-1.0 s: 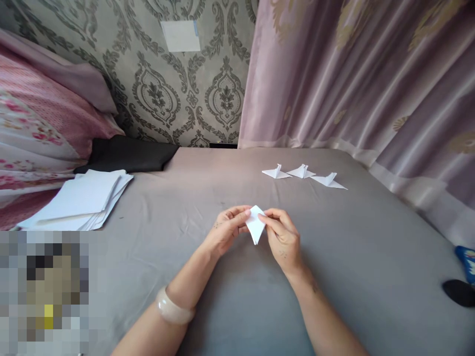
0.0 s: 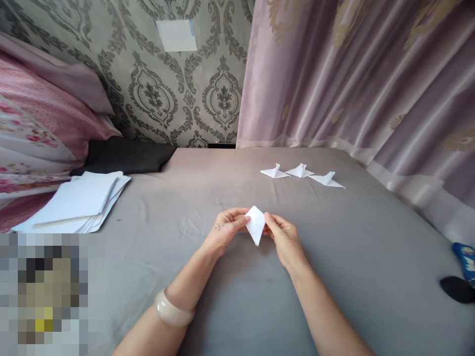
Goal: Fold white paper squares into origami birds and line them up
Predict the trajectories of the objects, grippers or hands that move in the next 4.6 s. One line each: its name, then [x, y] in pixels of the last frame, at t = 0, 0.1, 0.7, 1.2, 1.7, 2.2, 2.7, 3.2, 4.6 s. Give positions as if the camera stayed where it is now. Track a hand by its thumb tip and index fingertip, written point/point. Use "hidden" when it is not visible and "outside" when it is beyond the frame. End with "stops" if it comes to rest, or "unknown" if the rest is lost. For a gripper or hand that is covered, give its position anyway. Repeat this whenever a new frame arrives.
white folded origami paper: [255, 224] [254, 222] [247, 228] [245, 229] [246, 227] [246, 228] [245, 224] stops
left hand: [254, 217]/[254, 213] [251, 215]/[252, 213] [242, 221]/[248, 220] [236, 232]/[243, 223] [238, 224]/[240, 225] [238, 222]/[239, 225] [238, 219]/[237, 225] [238, 219]/[236, 225] [233, 237]/[239, 237]
right hand: [265, 213]/[261, 219] [265, 213]/[260, 219] [260, 225]/[252, 219] [255, 233]/[249, 220] [255, 227]/[253, 217] [257, 223]/[253, 224] [256, 220]/[253, 224] [255, 220]/[253, 224] [260, 234]/[251, 228]

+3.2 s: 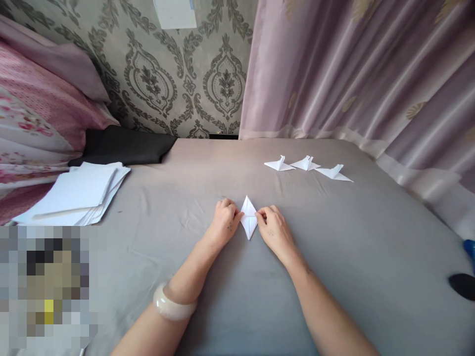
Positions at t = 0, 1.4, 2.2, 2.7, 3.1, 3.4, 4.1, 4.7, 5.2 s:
white folded origami paper: [249, 218] [248, 217] [250, 218] [253, 222] [254, 227] [249, 223] [247, 222] stops
left hand: [241, 212]/[239, 218] [236, 231]/[242, 230] [239, 220]/[245, 213] [256, 213]/[255, 208] [247, 216]/[249, 209] [245, 216]/[246, 214] [240, 230]/[244, 221] [239, 221]/[240, 225] [237, 217]/[238, 224]
right hand: [259, 214]/[257, 218] [263, 228]/[254, 221] [267, 228]/[256, 216] [261, 215]/[248, 211] [257, 216]/[250, 215] [263, 214]/[258, 207] [260, 230]/[248, 217] [257, 219]/[250, 218] [255, 215]/[252, 218]

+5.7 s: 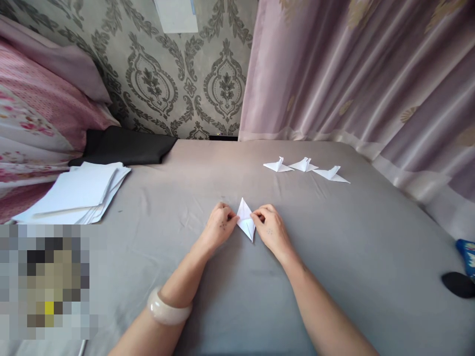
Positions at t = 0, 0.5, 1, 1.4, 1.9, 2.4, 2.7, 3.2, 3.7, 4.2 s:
white folded origami paper: [246, 220] [245, 221] [245, 220] [246, 220] [245, 213] [247, 219] [247, 220] [250, 215] [261, 206] [262, 220]
left hand: [236, 217]/[233, 223] [236, 220]/[237, 223] [234, 220]/[234, 225] [235, 220]/[236, 223] [244, 231]/[248, 226] [239, 230]/[246, 232] [237, 218]/[239, 222] [247, 213]/[244, 215] [247, 211]/[248, 213] [257, 217]/[255, 216]
right hand: [253, 215]/[252, 218] [253, 216]/[251, 219] [254, 216]/[251, 219] [254, 216]/[252, 219] [253, 223]/[244, 218] [262, 227]/[251, 219] [267, 227]/[254, 220] [258, 219]/[256, 212] [271, 214]/[265, 212] [272, 216]/[261, 213]

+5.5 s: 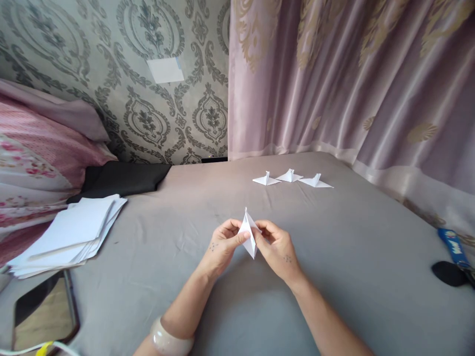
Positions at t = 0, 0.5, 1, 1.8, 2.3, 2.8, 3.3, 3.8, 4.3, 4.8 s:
white folded origami paper: [249, 233] [247, 230] [248, 232] [251, 222] [247, 223] [248, 231] [253, 233] [251, 237] [251, 240] [250, 241]
left hand: [251, 233]/[245, 233] [246, 228]/[241, 231] [249, 231]/[242, 228] [248, 228]/[246, 222] [247, 227]/[247, 224] [248, 229]/[248, 227] [250, 233]/[250, 231] [246, 233]/[248, 235] [247, 235]/[248, 238] [246, 236]/[247, 241]
right hand: [252, 230]/[250, 231] [249, 233]/[247, 230] [251, 232]/[250, 227] [253, 226]/[255, 223] [251, 229]/[252, 227] [250, 231]/[248, 223] [257, 227]/[255, 224] [258, 232]/[251, 228] [259, 231]/[257, 236] [259, 233]/[259, 237]

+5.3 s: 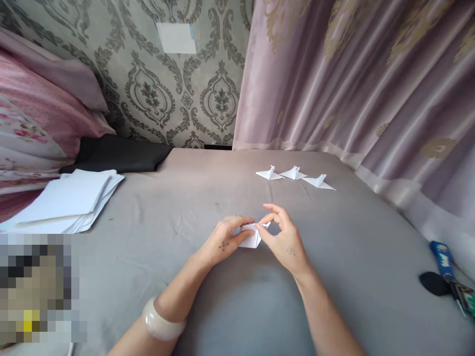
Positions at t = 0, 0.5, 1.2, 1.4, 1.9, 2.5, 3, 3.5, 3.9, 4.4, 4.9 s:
white folded origami paper: [252, 234] [255, 234] [249, 223] [251, 226] [252, 231] [255, 240] [252, 232] [246, 227] [251, 225] [252, 221] [246, 229]
left hand: [252, 231]/[255, 225] [255, 230]/[250, 236] [253, 221]/[253, 217] [254, 224]/[254, 220] [256, 227]/[253, 223] [260, 232]/[260, 232] [256, 225]/[256, 227] [251, 218]/[251, 221] [250, 219]/[247, 224] [250, 221]/[248, 225] [240, 224]/[236, 234]
right hand: [260, 225]/[264, 206] [260, 224]/[264, 202] [255, 227]/[252, 223] [259, 224]/[256, 225] [257, 225]/[257, 225] [255, 225]/[251, 222] [264, 217]/[255, 215] [253, 224]/[252, 223] [258, 218]/[256, 222] [260, 216]/[258, 220] [252, 224]/[252, 225]

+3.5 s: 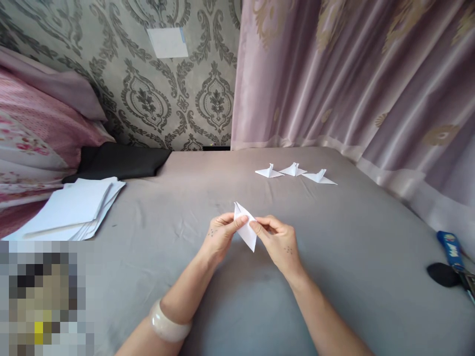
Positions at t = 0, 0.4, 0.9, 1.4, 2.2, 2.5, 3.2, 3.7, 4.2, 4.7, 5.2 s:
left hand: [250, 217]/[250, 220] [250, 218]/[247, 223] [250, 220]/[248, 225] [241, 223]/[237, 233] [241, 232]/[242, 232] [238, 227]/[238, 235] [238, 226]/[238, 233] [237, 226]/[243, 225] [240, 245]/[247, 243] [238, 226]/[236, 234] [238, 231]/[238, 230]
right hand: [252, 223]/[251, 222] [257, 217]/[256, 220] [259, 215]/[258, 218] [252, 223]/[253, 223] [256, 231]/[250, 230] [256, 227]/[251, 231] [254, 225]/[253, 230] [255, 225]/[253, 226] [259, 237]/[248, 228] [263, 234]/[254, 234] [254, 231]/[254, 231]

